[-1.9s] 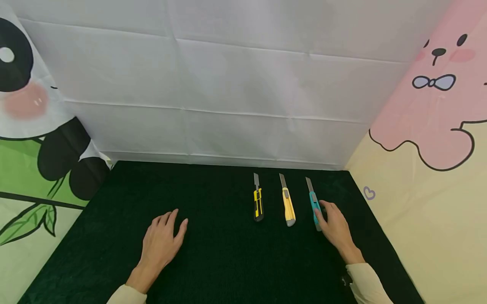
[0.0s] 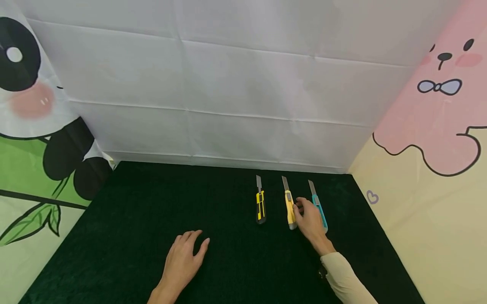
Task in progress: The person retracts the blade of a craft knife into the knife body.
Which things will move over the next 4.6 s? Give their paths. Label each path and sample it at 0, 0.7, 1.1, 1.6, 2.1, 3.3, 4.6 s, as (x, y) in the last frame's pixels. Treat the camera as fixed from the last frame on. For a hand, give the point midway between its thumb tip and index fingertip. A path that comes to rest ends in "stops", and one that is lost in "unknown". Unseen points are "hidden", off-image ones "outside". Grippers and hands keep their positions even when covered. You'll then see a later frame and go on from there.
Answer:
left hand: (199, 235) (209, 241) (215, 243) (221, 245) (221, 248) (228, 253) (233, 248)
right hand: (287, 202) (279, 200) (274, 200) (267, 199) (259, 201) (252, 203) (252, 202)

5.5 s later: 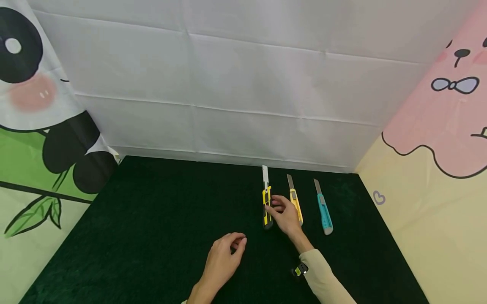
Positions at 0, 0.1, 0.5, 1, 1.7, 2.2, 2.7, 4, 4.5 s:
black and yellow craft knife: (267, 205) (268, 205) (270, 208) (269, 211) (266, 216) (263, 221) (262, 222) stops
left hand: (240, 238) (240, 238) (239, 236) (240, 230) (242, 223) (244, 221) (248, 218) (252, 219) (254, 221)
right hand: (262, 200) (263, 201) (265, 204) (265, 206) (262, 210) (259, 216) (257, 217) (259, 212) (258, 211)

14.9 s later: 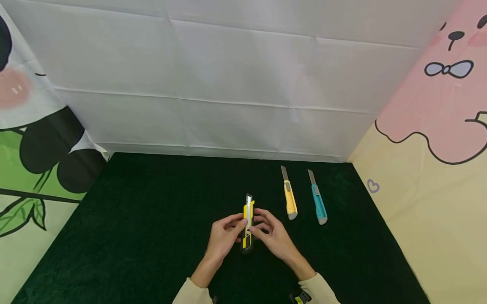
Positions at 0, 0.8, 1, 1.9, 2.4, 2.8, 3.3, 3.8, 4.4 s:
black and yellow craft knife: (248, 224) (243, 228) (241, 230) (234, 232) (231, 233) (226, 234) (222, 235) (218, 239) (217, 241)
left hand: (238, 216) (234, 222) (233, 223) (226, 225) (222, 226) (218, 227) (214, 229) (211, 233) (209, 234)
right hand: (246, 217) (242, 221) (240, 222) (233, 225) (228, 225) (224, 227) (219, 229) (217, 233) (215, 235)

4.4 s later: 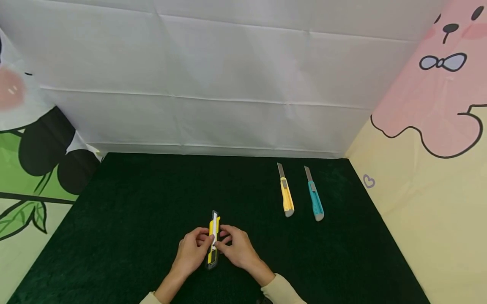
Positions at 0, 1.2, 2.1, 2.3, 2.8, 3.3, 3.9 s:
right hand: (211, 235) (217, 230) (228, 217) (230, 215) (239, 210) (247, 204) (257, 199)

